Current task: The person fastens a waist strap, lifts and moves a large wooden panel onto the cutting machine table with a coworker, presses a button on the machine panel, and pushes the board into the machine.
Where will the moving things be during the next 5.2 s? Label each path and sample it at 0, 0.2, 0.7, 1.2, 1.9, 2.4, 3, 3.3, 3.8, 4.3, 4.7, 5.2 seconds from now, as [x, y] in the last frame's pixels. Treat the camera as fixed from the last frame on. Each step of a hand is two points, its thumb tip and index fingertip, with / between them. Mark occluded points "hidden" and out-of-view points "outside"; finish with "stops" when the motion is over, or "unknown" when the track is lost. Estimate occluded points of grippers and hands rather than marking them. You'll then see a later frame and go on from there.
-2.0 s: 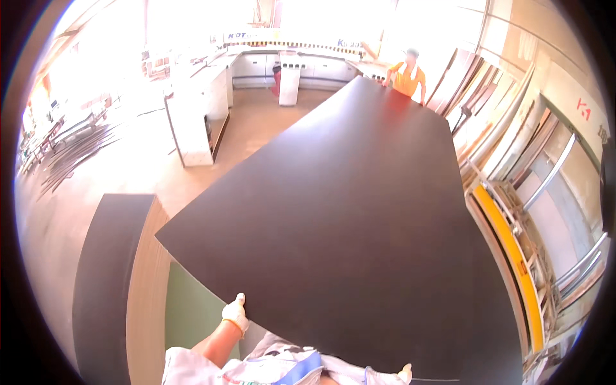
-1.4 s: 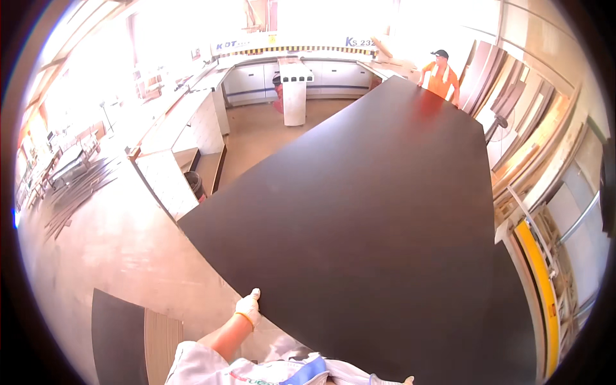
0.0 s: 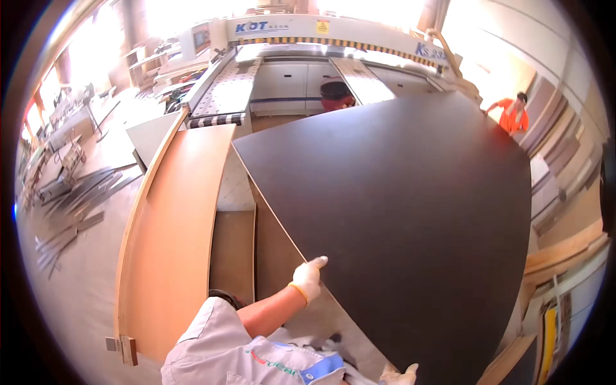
large black wooden panel: [416, 188] [404, 176] [387, 150] [345, 118] [306, 92] [304, 89] [294, 92] [291, 94] [292, 95] [289, 96] [281, 99] [289, 96]
left hand: [325, 258]/[327, 262] [340, 276]/[343, 278] [305, 250]/[307, 254] [274, 198]/[267, 195] [237, 123]/[223, 120] [238, 104]/[222, 104] [238, 94]/[224, 96] [238, 93]/[224, 95] [238, 94]/[223, 96] [237, 95]/[222, 95] [236, 91]/[224, 91] [217, 42]/[211, 39]
right hand: [417, 363]/[406, 353] [393, 335]/[373, 324] [393, 302]/[385, 307] [329, 218]/[322, 218] [285, 124]/[287, 108] [303, 104]/[302, 98] [305, 100]/[300, 93] [304, 99]/[298, 93] [300, 97]/[297, 93] [297, 97]/[294, 93] [282, 89]/[285, 83] [282, 91]/[285, 85]

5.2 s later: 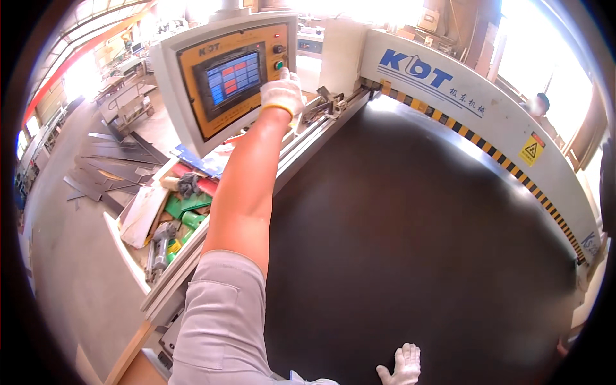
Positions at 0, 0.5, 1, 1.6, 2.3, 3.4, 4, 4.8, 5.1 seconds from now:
large black wooden panel: [409, 255] outside stops
left hand: [302, 96]/[290, 75] [300, 93]/[286, 73] [271, 115]/[255, 88] [320, 334]/[317, 307] outside outside outside/[224, 378] outside/[226, 378] outside
right hand: [378, 367]/[397, 348] [378, 367]/[397, 348] [379, 365]/[398, 347] [380, 366]/[400, 349] [381, 354]/[400, 335] outside stops

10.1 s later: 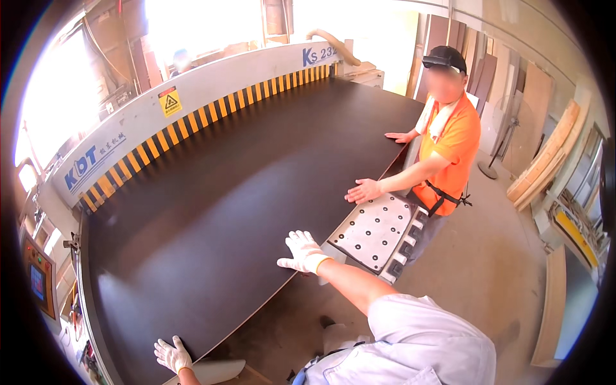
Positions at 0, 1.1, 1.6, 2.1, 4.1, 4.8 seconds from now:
large black wooden panel: [241, 193] [182, 206] [164, 186] [153, 175] [151, 160] [158, 153]
left hand: [176, 338]/[159, 341] [157, 298]/[143, 301] [144, 265]/[132, 269] [138, 243]/[127, 247] [61, 262]/[53, 264] [52, 278]/[42, 271]

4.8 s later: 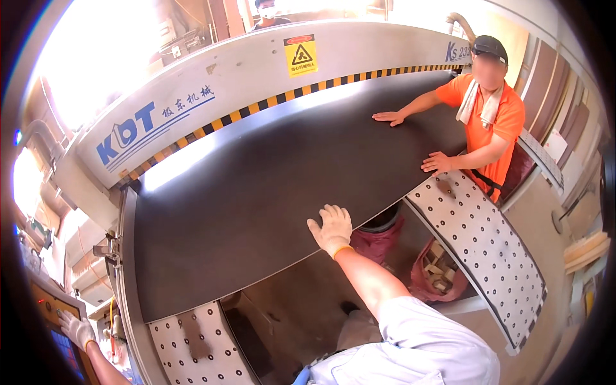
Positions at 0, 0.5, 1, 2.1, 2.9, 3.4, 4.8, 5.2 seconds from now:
large black wooden panel: [294, 144] [252, 203] stops
left hand: [81, 322]/[63, 312] [205, 334]/[184, 317] [259, 370]/[227, 359] [255, 364]/[228, 368] stops
right hand: [311, 220]/[323, 211] [309, 221]/[321, 211] [311, 220]/[321, 210] [318, 240]/[309, 218] [318, 239]/[308, 216] stops

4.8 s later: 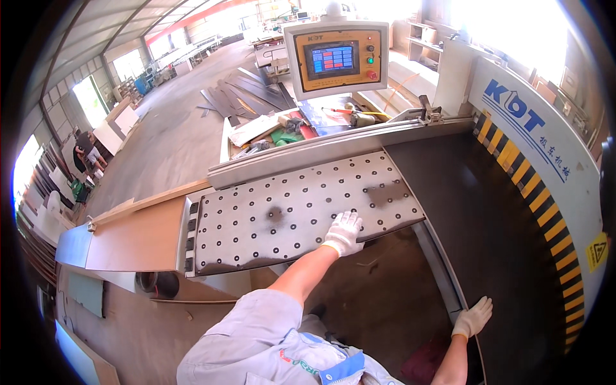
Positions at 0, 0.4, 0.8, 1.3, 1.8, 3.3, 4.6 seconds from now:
left hand: [361, 243]/[359, 219] [362, 243]/[359, 219] [362, 244]/[359, 220] [355, 245]/[359, 213] [408, 236]/[424, 208] [432, 231]/[449, 213] [422, 226]/[437, 215]

